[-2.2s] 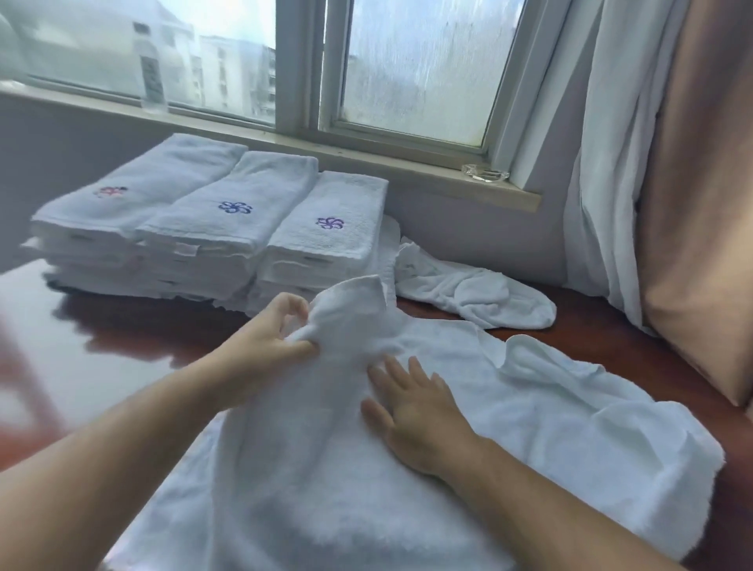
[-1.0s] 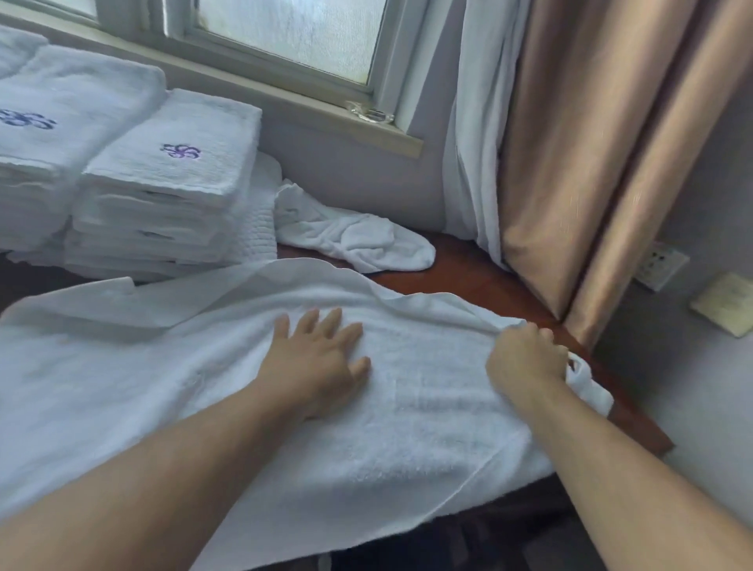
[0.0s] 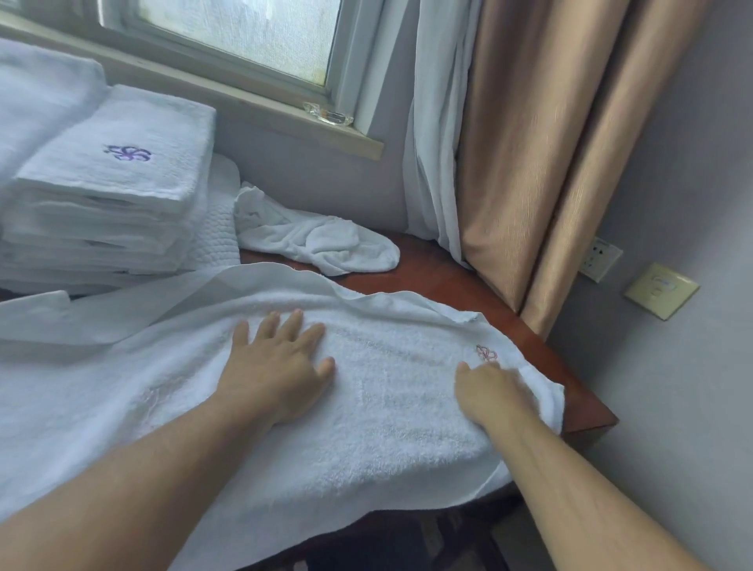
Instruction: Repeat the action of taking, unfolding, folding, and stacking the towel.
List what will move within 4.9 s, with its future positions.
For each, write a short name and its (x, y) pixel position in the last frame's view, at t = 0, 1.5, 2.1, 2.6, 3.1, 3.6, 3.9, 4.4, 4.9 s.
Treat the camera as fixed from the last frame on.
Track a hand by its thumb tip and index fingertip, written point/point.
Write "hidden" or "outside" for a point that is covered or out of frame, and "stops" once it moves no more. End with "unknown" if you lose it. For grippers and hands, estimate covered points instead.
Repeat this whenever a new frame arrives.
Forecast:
white towel with red flower emblem: (241, 412) (349, 380) (346, 370) (350, 370) (344, 379) (363, 383) (362, 384) (360, 425) (352, 431)
left hand: (330, 352)/(320, 315) (353, 297)/(341, 301) (320, 278)/(324, 260) (319, 272)/(326, 271) (375, 301)/(368, 302) (375, 305)/(364, 294) (360, 316)/(358, 300) (385, 343)/(377, 349) (386, 359)/(381, 366)
right hand: (469, 360)/(489, 379) (431, 275)/(454, 295) (433, 273)/(434, 293) (443, 260)/(444, 286) (437, 276)/(445, 296) (457, 280)/(454, 278) (495, 295)/(489, 299) (516, 316)/(508, 322) (523, 332)/(543, 330)

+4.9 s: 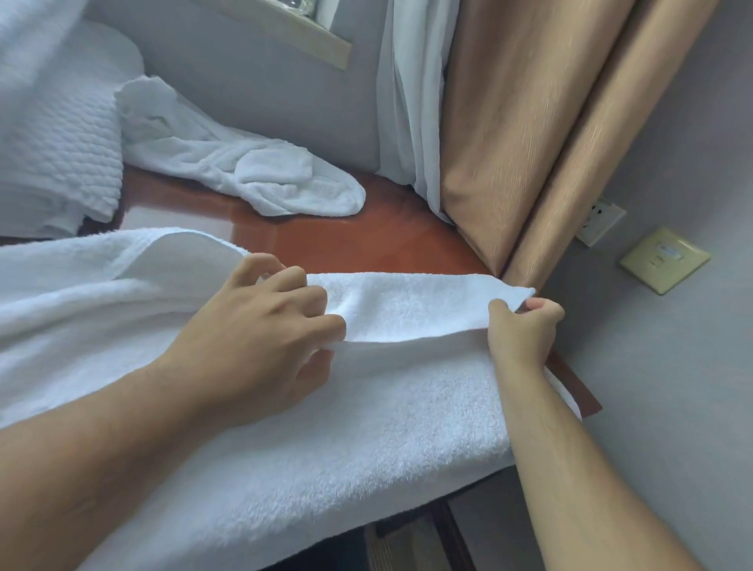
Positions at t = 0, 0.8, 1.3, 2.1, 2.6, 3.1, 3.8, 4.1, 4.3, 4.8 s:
white towel with red flower emblem: (277, 424) (280, 428) (279, 428) (104, 440) (76, 421) (14, 414) outside outside outside (23, 435)
left hand: (323, 335)/(315, 344) (321, 337)/(318, 350) (321, 338)/(319, 347) outside outside outside outside outside outside outside
right hand: (506, 302)/(530, 301) (522, 324)/(524, 289) (412, 299)/(435, 284) outside outside outside outside outside outside outside/(8, 251)

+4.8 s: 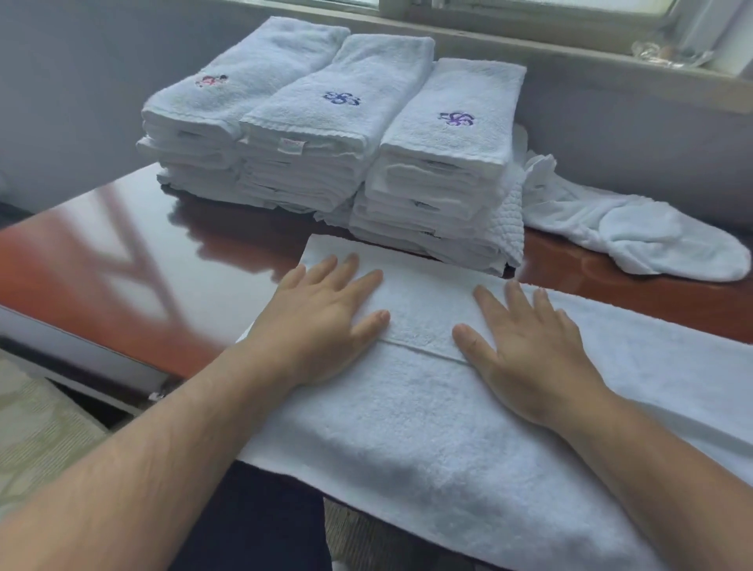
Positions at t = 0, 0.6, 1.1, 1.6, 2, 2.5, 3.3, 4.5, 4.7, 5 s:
white towel with red flower emblem: (494, 406) (541, 423) (576, 419) (597, 418) (586, 418) (649, 448) (667, 395) (591, 370) (552, 360) (519, 357)
left hand: (384, 306)/(380, 261) (414, 345)/(423, 315) outside/(744, 373) (685, 423)/(701, 433) outside outside outside (578, 375)/(599, 334) (535, 376)/(528, 341) (379, 307)/(389, 301)
right hand: (462, 325)/(476, 283) (514, 337)/(508, 333) outside outside outside outside outside outside (593, 382)/(617, 401) (427, 391)/(462, 373)

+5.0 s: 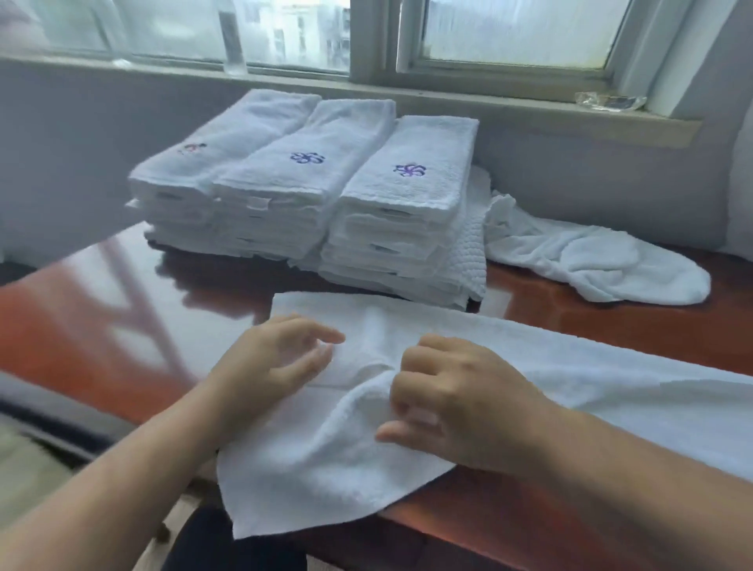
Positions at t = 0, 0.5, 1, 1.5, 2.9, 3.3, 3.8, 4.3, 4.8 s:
white towel with red flower emblem: (482, 389) (435, 379) (473, 365) (474, 365) (457, 370) (453, 372) (444, 358) (451, 367) (448, 360)
left hand: (334, 347)/(346, 341) (323, 358)/(338, 347) (338, 369)/(350, 339) (328, 354)/(337, 334) (272, 279)/(252, 296) (240, 285)/(234, 304) (318, 305)/(323, 297) (314, 313)/(301, 290) (278, 310)/(262, 289)
right hand: (378, 428)/(414, 408) (403, 458)/(405, 439) (441, 318)/(446, 331) (450, 309)/(456, 320) (479, 308)/(490, 326) (477, 323)/(481, 334) (448, 332)/(449, 337) (434, 360)/(417, 315) (425, 354)/(412, 323)

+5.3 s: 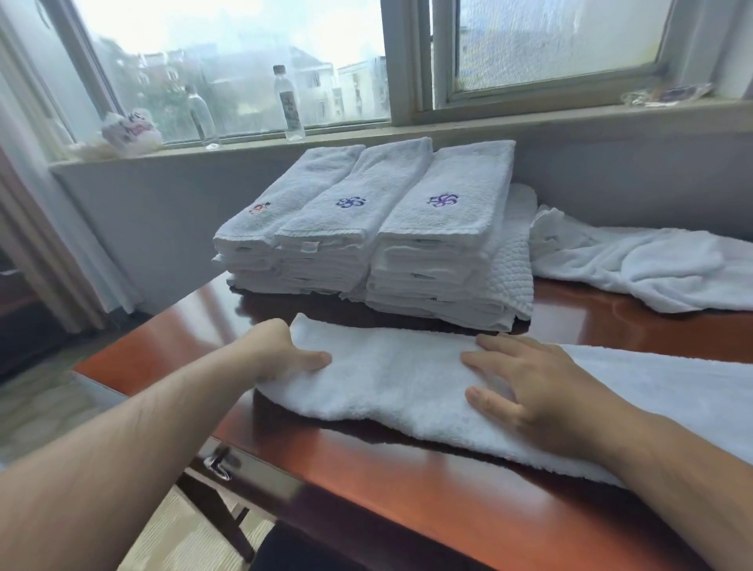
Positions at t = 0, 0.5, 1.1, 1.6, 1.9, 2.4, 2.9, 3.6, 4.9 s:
white towel with red flower emblem: (506, 394) (509, 396) (639, 413) (667, 415) (649, 397) outside (666, 394) (730, 415) (732, 428)
left hand: (330, 354)/(291, 351) (333, 323)/(341, 330) (572, 304)/(586, 313) (529, 301)/(554, 291) (478, 318)/(494, 297) (676, 377)/(684, 333) (556, 316)/(576, 322) (603, 329)/(544, 304) (607, 358)/(575, 290)
right hand: (468, 386)/(458, 352) (465, 388)/(454, 356) (650, 244)/(556, 320) (628, 315)/(595, 347) (662, 344)/(623, 337) outside outside outside outside

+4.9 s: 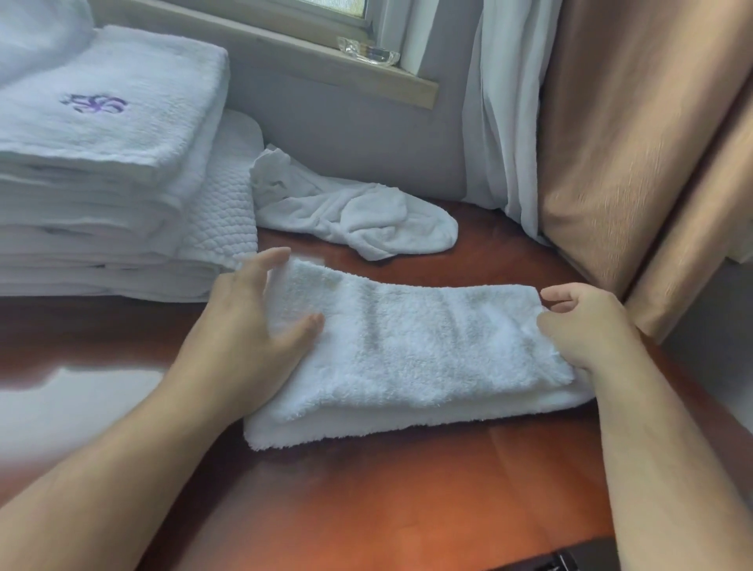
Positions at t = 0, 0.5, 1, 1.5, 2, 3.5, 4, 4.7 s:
white towel with red flower emblem: (412, 353) (414, 360) (410, 364) (419, 355) (284, 349) outside (74, 16) (129, 98)
left hand: (324, 318)/(293, 245) (345, 362)/(318, 293) (315, 326)/(308, 289) (234, 281)/(259, 289) (92, 362)/(207, 265) outside outside (7, 53)/(10, 52)
right hand: (541, 313)/(539, 292) (565, 309)/(557, 289) (446, 319)/(455, 297) (292, 417)/(327, 320) (328, 324)/(302, 311) outside outside (149, 37)/(156, 54)

